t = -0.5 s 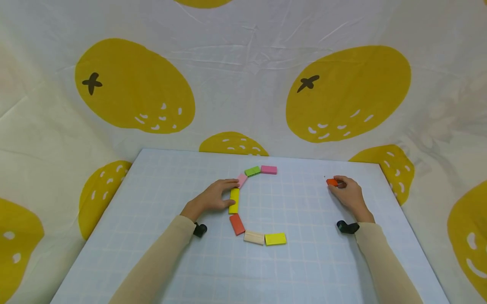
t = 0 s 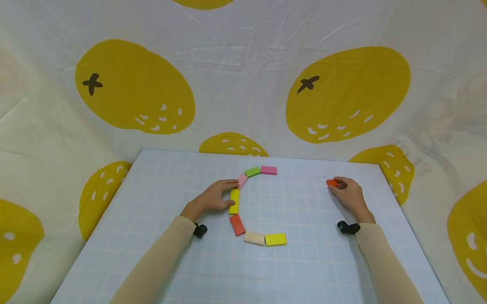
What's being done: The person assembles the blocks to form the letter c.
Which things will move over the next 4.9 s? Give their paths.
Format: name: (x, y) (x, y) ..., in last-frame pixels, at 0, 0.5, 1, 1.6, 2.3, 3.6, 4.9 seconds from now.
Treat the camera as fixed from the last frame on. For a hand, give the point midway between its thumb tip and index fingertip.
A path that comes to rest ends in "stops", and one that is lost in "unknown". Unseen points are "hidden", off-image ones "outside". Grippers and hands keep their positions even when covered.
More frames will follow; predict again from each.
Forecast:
orange rectangular block: (333, 183) (329, 186) (323, 197) (320, 204) (316, 209) (308, 220) (292, 233)
right hand: (334, 184) (329, 188) (324, 199) (322, 206) (317, 212) (308, 224) (292, 238)

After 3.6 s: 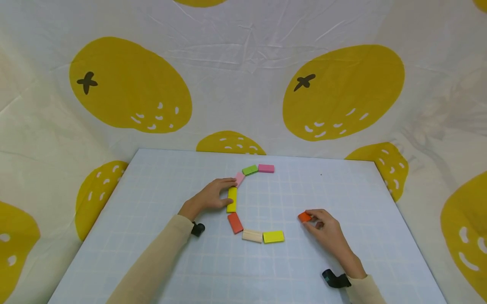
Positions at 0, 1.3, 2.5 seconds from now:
orange rectangular block: (305, 217) (290, 230) hidden
right hand: (306, 221) (290, 235) unknown

